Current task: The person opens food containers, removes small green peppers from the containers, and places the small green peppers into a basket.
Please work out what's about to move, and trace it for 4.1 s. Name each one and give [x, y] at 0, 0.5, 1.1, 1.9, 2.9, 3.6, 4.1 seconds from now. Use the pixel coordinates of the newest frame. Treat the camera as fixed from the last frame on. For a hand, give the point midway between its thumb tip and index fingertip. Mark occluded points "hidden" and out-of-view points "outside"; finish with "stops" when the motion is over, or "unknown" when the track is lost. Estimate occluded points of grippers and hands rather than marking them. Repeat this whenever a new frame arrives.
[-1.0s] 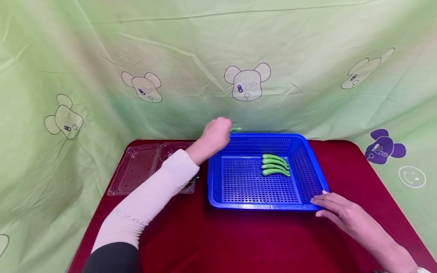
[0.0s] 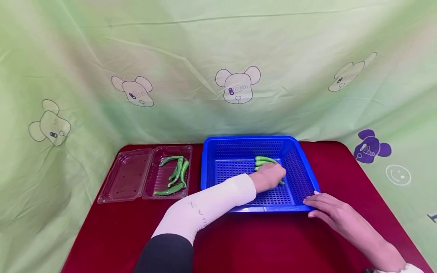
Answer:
small green pepper: [281, 182] [275, 180] [268, 177] stops
thin curved green pepper: [171, 158] [171, 158] [171, 158] [175, 156] [175, 154] [216, 141] hidden
left hand: [282, 181] [282, 182] [257, 159] [174, 157] [173, 155] [213, 145] [248, 154]

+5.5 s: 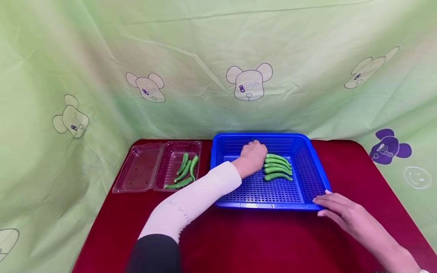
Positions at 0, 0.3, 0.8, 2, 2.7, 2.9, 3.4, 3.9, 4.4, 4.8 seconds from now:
small green pepper: [184, 163] [184, 163] [184, 163] [186, 158] [201, 127] [229, 129] [265, 149] [263, 162] [258, 162] [255, 162]
left hand: [264, 154] [237, 141] [179, 150] [185, 161] [203, 132] [226, 133] [264, 149] [264, 161] stops

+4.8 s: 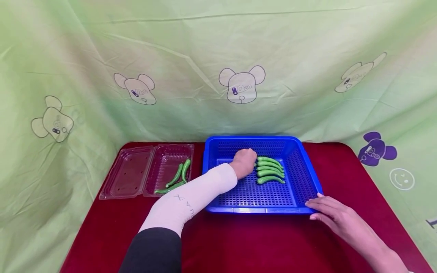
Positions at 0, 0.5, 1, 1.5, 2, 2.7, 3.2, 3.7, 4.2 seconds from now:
small green pepper: [185, 169] hidden hidden hidden [188, 159] [196, 137] [250, 154] hidden hidden
left hand: [255, 163] [218, 144] [190, 164] [189, 165] [188, 162] [198, 139] [250, 154] [259, 167] [258, 169]

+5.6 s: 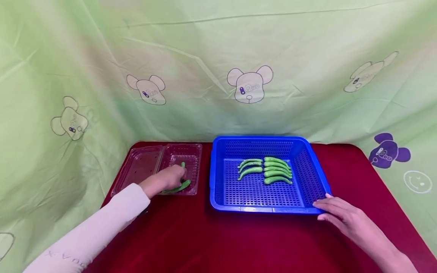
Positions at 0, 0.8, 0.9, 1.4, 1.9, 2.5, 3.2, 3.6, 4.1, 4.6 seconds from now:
small green pepper: [180, 188] [184, 185] [186, 183] [196, 152] [236, 151] hidden hidden hidden [251, 177] [251, 177]
left hand: [183, 184] [187, 186] [189, 183] [199, 158] [237, 155] [266, 165] [265, 175] [265, 175] [239, 153] [185, 161]

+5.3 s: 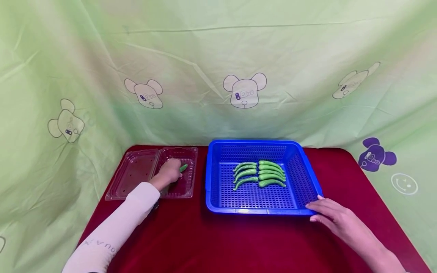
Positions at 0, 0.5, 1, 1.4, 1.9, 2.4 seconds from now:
small green pepper: [181, 170] [194, 148] [234, 148] [258, 158] hidden hidden
left hand: [183, 175] [196, 151] [236, 149] [257, 157] [262, 184] [260, 188]

